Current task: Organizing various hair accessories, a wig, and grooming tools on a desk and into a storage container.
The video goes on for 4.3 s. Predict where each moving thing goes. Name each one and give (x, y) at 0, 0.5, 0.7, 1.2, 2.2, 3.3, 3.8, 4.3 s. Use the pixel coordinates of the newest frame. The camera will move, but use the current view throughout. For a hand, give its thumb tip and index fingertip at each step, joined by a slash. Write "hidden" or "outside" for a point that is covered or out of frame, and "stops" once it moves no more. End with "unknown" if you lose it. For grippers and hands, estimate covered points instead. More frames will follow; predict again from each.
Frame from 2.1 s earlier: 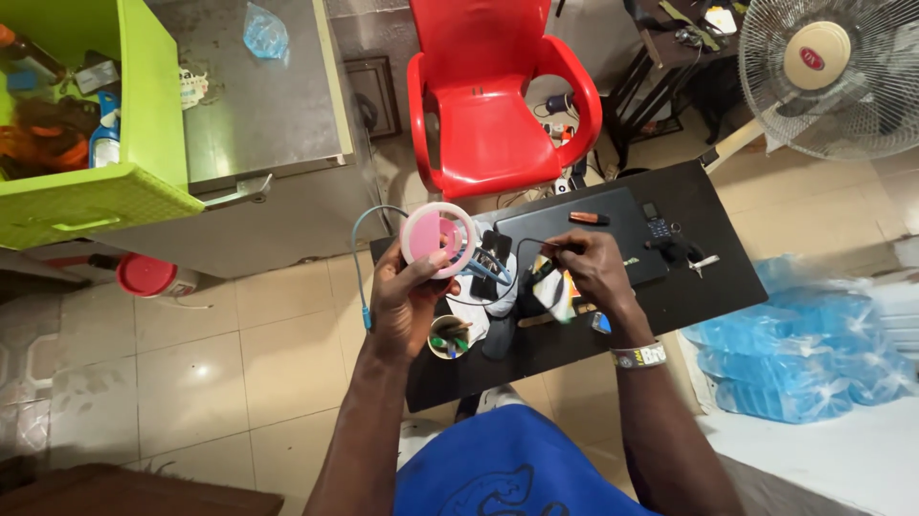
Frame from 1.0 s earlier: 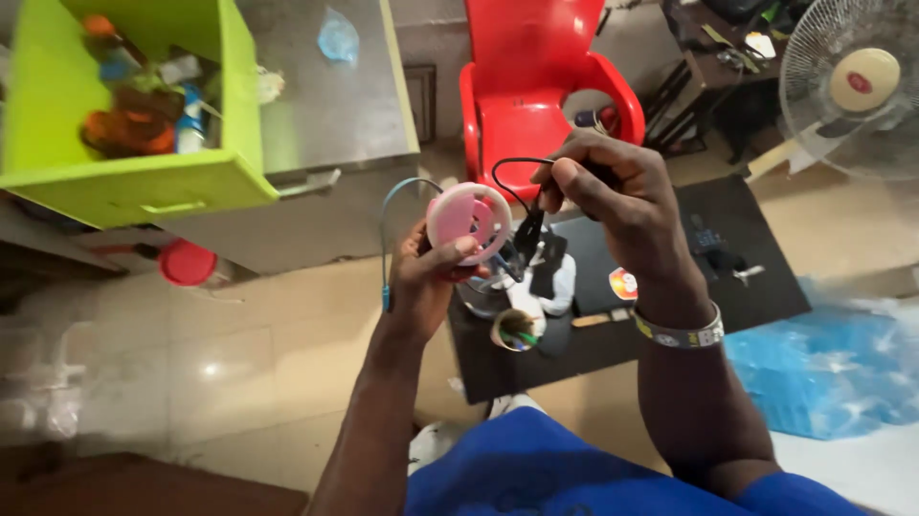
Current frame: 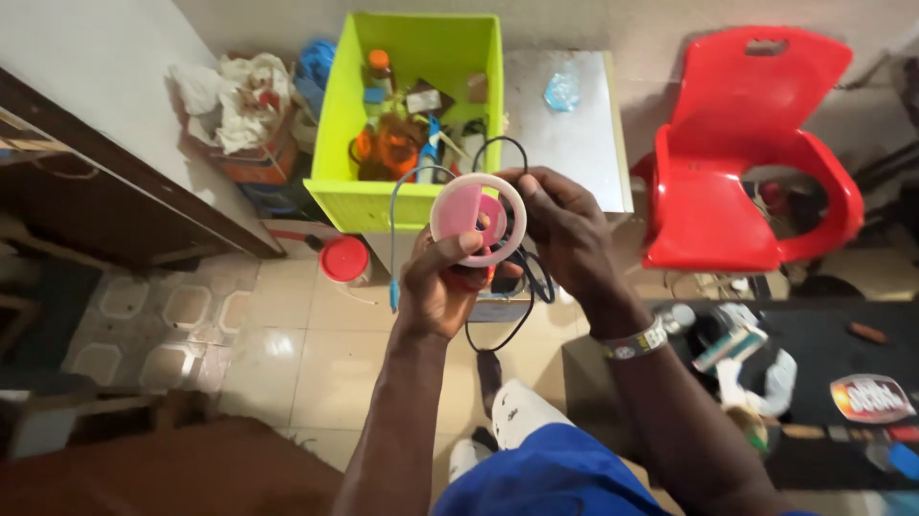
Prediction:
pink ring light with bundled cables: (481, 225) (442, 97) (426, 37) (404, 63) (452, 117) (450, 92) (447, 100) (447, 100)
left hand: (469, 234)/(486, 206) (414, 58)/(434, 34) (397, 2)/outside (381, 31)/(390, 26) (451, 102)/(449, 121) (434, 117)/(440, 108) (453, 96)/(458, 79) (465, 161)/(481, 144)
right hand: (533, 179)/(499, 179) (498, 126)/(474, 135) (514, 75)/(488, 94) (498, 27)/(488, 42) (474, 96)/(483, 99) (469, 95)/(473, 80) (457, 99)/(478, 68) (468, 178)/(500, 157)

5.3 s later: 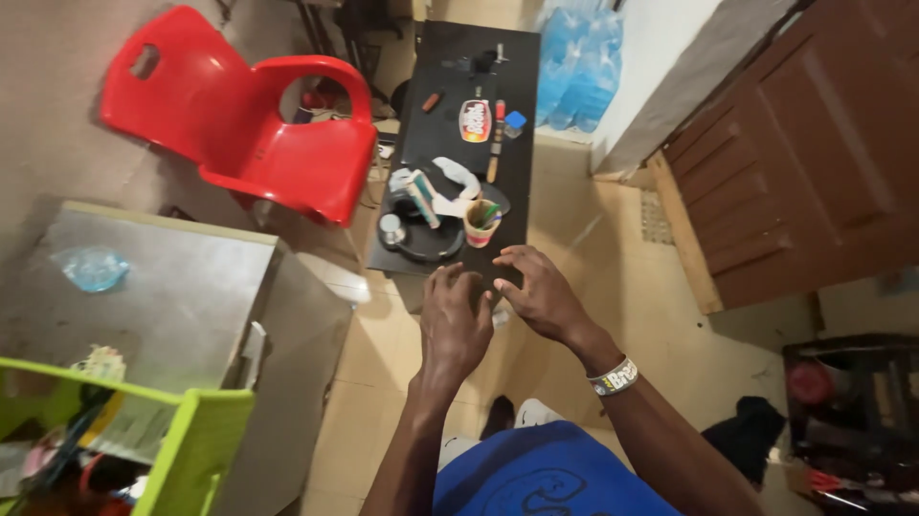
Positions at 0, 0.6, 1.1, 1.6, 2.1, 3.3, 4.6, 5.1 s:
small red cosmetic tube: (500, 110) (500, 110) (500, 110) (500, 110) (497, 111) (496, 77) (464, 9) (454, 9)
left hand: (487, 294)/(477, 277) (579, 200)/(569, 185) (574, 114)/(564, 102) (540, 91)/(532, 81) (521, 105)/(513, 97) (495, 78)/(487, 81) (469, 12)/(469, 17) (457, 4)/(453, 9)
right hand: (498, 284)/(500, 264) (581, 204)/(578, 187) (585, 115)/(583, 102) (546, 88)/(542, 76) (500, 113)/(500, 94) (508, 61)/(490, 60) outside outside

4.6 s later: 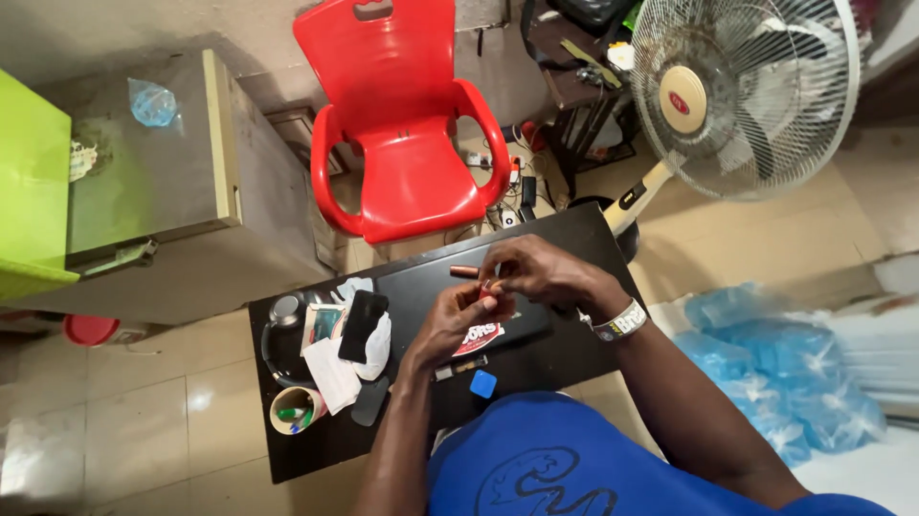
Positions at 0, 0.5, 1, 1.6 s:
small red cosmetic tube: (488, 292) (482, 279) (444, 265) (432, 258)
left hand: (492, 298)/(503, 296) (487, 281)/(499, 272) (455, 274)/(463, 264) (431, 264)/(444, 249)
right hand: (491, 290)/(486, 280) (488, 275)/(476, 262) (466, 267)/(440, 251) (435, 262)/(428, 244)

